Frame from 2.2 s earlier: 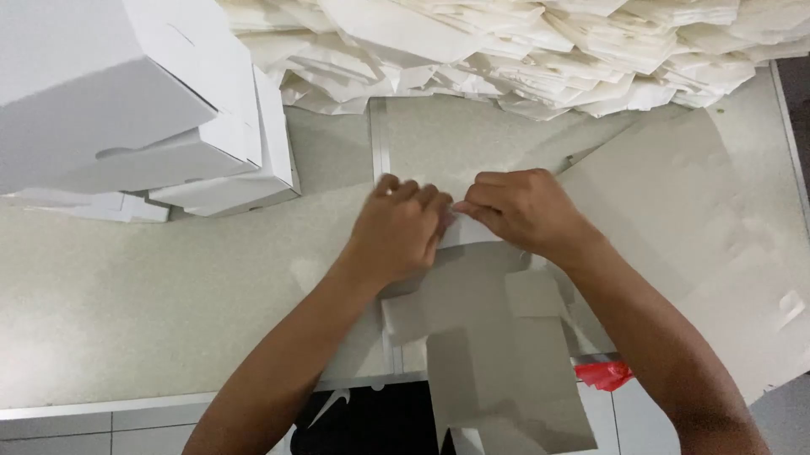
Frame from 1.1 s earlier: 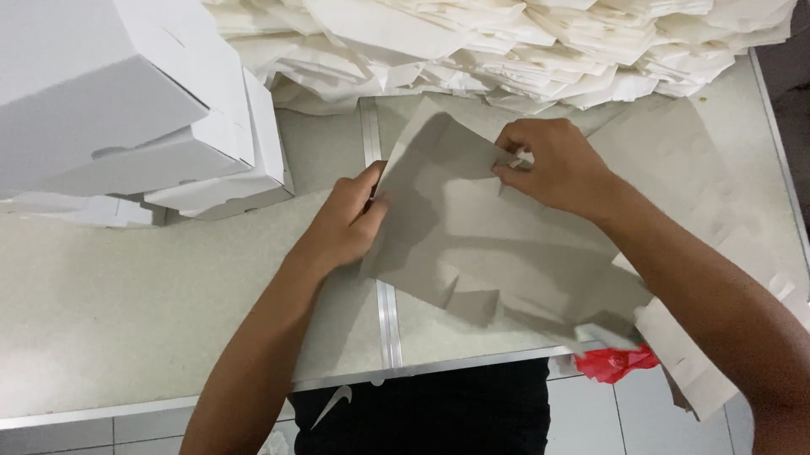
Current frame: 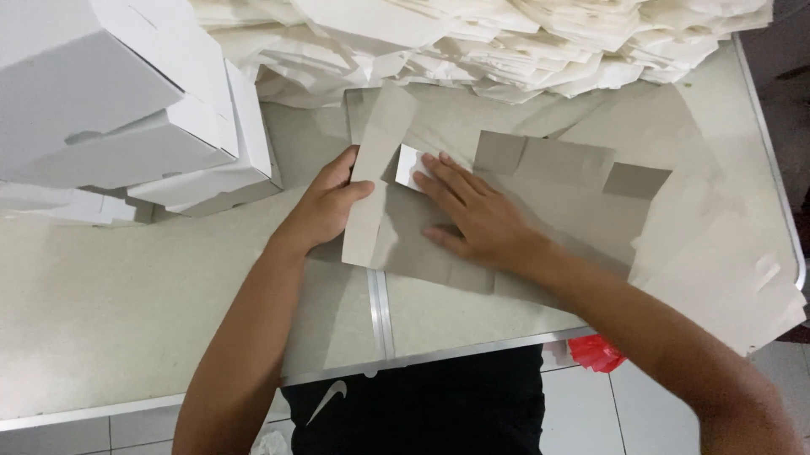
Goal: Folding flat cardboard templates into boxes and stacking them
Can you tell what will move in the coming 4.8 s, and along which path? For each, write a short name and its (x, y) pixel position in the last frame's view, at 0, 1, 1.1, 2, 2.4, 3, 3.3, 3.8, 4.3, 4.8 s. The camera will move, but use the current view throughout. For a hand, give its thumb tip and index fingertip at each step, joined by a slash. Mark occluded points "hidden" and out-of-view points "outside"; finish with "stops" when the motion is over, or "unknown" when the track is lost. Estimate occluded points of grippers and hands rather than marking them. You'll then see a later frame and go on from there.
white and grey cardboard box template: (500, 209) (473, 244) (471, 244) (482, 244) (477, 194) (518, 130) (494, 111) (477, 109) (458, 98) (477, 86)
left hand: (368, 187)/(386, 161) (354, 171)/(348, 142) (353, 159)/(348, 145) (382, 182)/(390, 178) (374, 61)/(378, 113) (490, 92)/(473, 102) (485, 86)/(471, 75) (476, 77)/(454, 93) (452, 83)/(430, 91) (485, 83)/(452, 106)
right hand: (424, 234)/(413, 175) (451, 174)/(445, 168) (454, 170)/(451, 166) (450, 138)/(452, 130) (498, 72)/(470, 99) (542, 21)/(548, 16) (499, 39)/(518, 14) (478, 45)/(512, 21) (460, 51)/(497, 29) (484, 42)/(508, 26)

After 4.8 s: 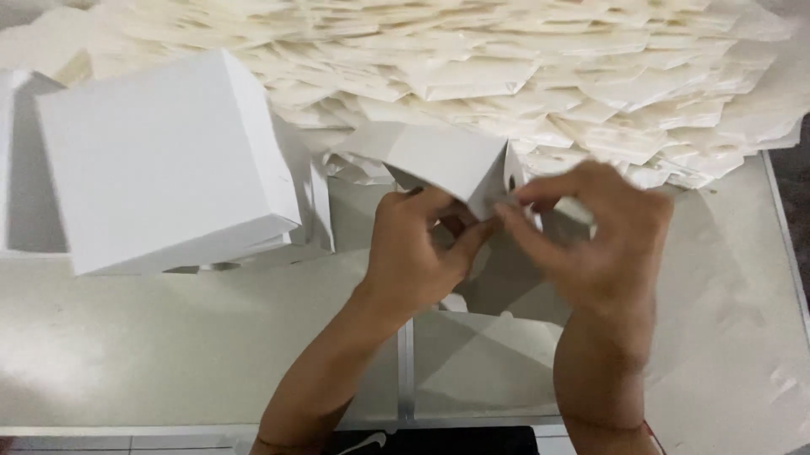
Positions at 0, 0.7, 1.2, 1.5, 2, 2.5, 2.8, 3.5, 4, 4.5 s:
white and grey cardboard box template: (494, 227) (492, 299) (497, 317) (496, 323) (475, 321) (438, 309) (420, 313) (495, 317) (453, 332) (452, 331)
left hand: (499, 224)/(473, 236) (490, 323)/(487, 327) (489, 316)/(493, 339) (507, 311)/(504, 323) (515, 287)/(515, 288) (501, 254)/(484, 253) (509, 250)/(505, 260) (436, 269)/(397, 230) (385, 253)/(381, 249) (387, 259)/(372, 247)
right hand: (501, 200)/(518, 195) (512, 306)/(539, 314) (524, 307)/(549, 305) (520, 315)/(530, 308) (511, 326)/(520, 281) (518, 270)/(526, 240) (519, 261)/(524, 240) (586, 236)/(599, 218) (507, 270)/(508, 268) (512, 265)/(511, 261)

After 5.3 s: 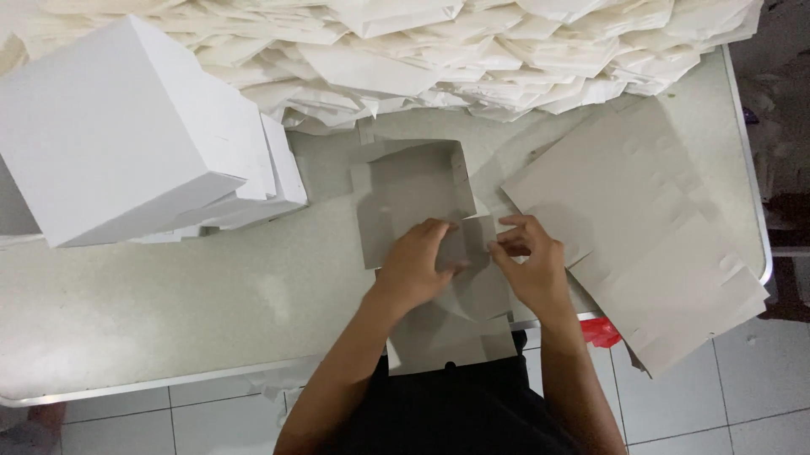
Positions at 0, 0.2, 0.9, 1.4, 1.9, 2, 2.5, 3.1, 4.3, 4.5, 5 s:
white and grey cardboard box template: (433, 253) (430, 249) (422, 246) (415, 234) (420, 232) (422, 221) (431, 217) (440, 220) (429, 208) (429, 201) (420, 205)
left hand: (459, 266)/(452, 225) (464, 274)/(464, 225) (458, 248)/(458, 240) (438, 226)/(443, 223) (448, 231)/(453, 225) (442, 223)/(447, 221) (444, 206)/(450, 208) (458, 212)/(460, 207) (444, 197)/(444, 193) (451, 193)/(450, 194) (454, 202)/(457, 203)
right hand: (491, 246)/(499, 224) (475, 250)/(483, 239) (475, 194)/(468, 188) (454, 216)/(459, 189) (472, 193)/(473, 180) (477, 188)/(474, 184) (470, 210)/(460, 210) (479, 219)/(475, 208) (467, 205)/(468, 205) (474, 201)/(474, 202) (473, 198)/(464, 201)

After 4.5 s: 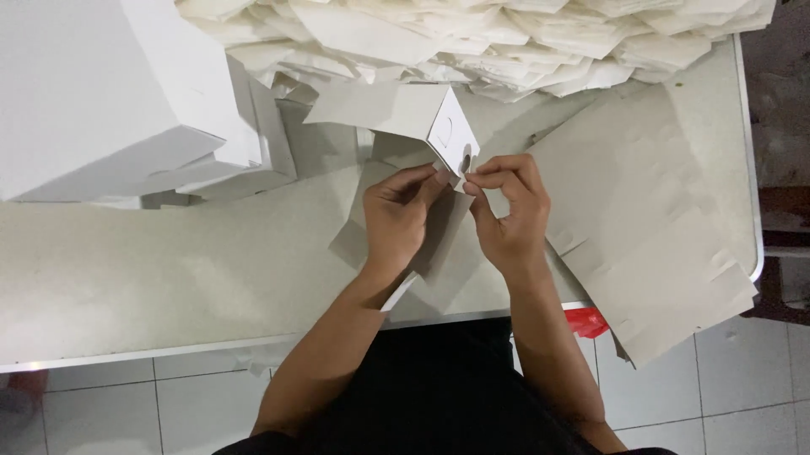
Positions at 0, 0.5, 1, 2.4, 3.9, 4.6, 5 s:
white and grey cardboard box template: (424, 177) (414, 181) (421, 191) (466, 267) (439, 289) (448, 217) (453, 195)
left hand: (447, 169)/(446, 170) (450, 179)/(453, 181) (445, 178)/(442, 174) (372, 177)/(375, 182) (397, 176)/(410, 193) (391, 177)/(404, 180) (429, 176)/(434, 171)
right hand: (471, 179)/(470, 180) (470, 176)/(460, 179) (451, 186)/(451, 186) (518, 194)/(513, 187) (449, 211)/(435, 219) (493, 224)/(488, 227) (472, 181)/(477, 174)

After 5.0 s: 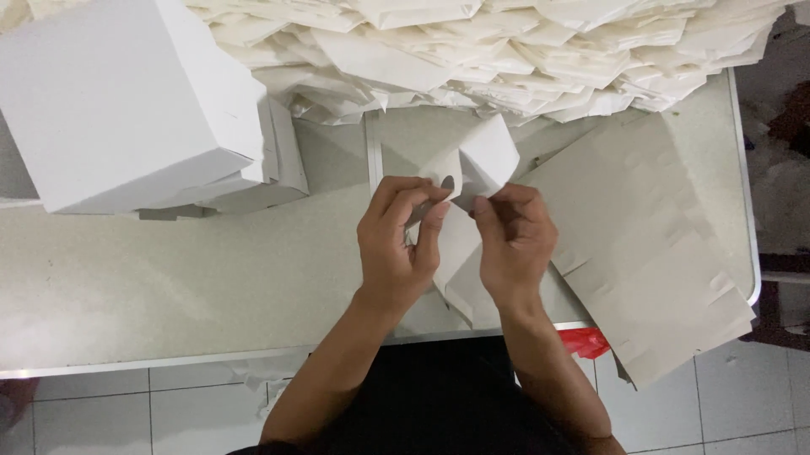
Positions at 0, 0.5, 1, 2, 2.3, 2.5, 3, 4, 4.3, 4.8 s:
white and grey cardboard box template: (462, 215) (462, 211) (460, 206) (462, 220) (450, 217) (453, 205) (454, 216) (453, 229) (471, 223) (464, 227)
left hand: (441, 197)/(446, 192) (450, 207)/(448, 196) (453, 205)/(448, 201) (440, 192)/(434, 200) (431, 197)/(423, 212) (444, 198)/(431, 208) (431, 191)/(422, 210) (426, 182)/(420, 190) (436, 184)/(429, 188) (429, 191)/(418, 192)
right hand: (480, 201)/(484, 195) (464, 203)/(467, 193) (468, 205)/(472, 193) (447, 209)/(455, 207) (442, 214)/(452, 212) (451, 205)/(457, 211) (442, 201)/(446, 202) (441, 197)/(438, 197) (450, 197)/(447, 195) (442, 193)/(436, 189)

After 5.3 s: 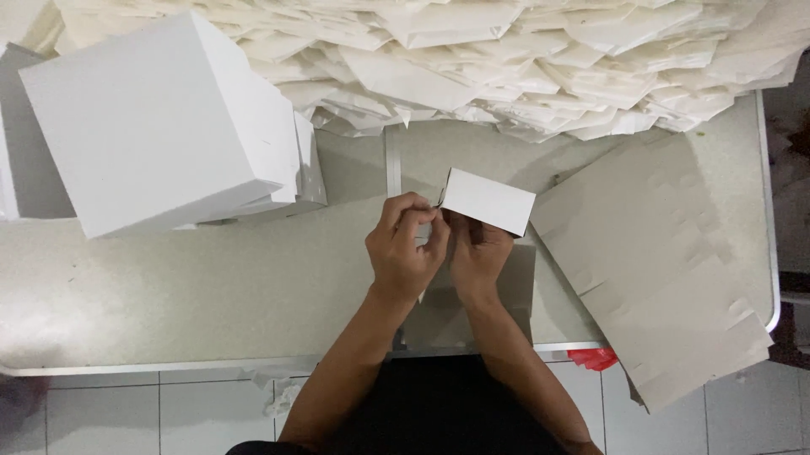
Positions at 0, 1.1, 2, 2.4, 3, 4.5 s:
white and grey cardboard box template: (478, 253) (492, 248) (489, 221) (487, 197) (480, 185) (491, 200)
left hand: (436, 210)/(434, 216) (448, 201)/(431, 190) (412, 197)/(414, 213) (396, 195)/(397, 217) (402, 213)/(397, 217) (397, 223)/(403, 200)
right hand: (460, 209)/(453, 204) (439, 228)/(437, 220) (434, 251)/(435, 229) (442, 231)/(432, 224) (443, 228)/(430, 223) (476, 227)/(471, 228)

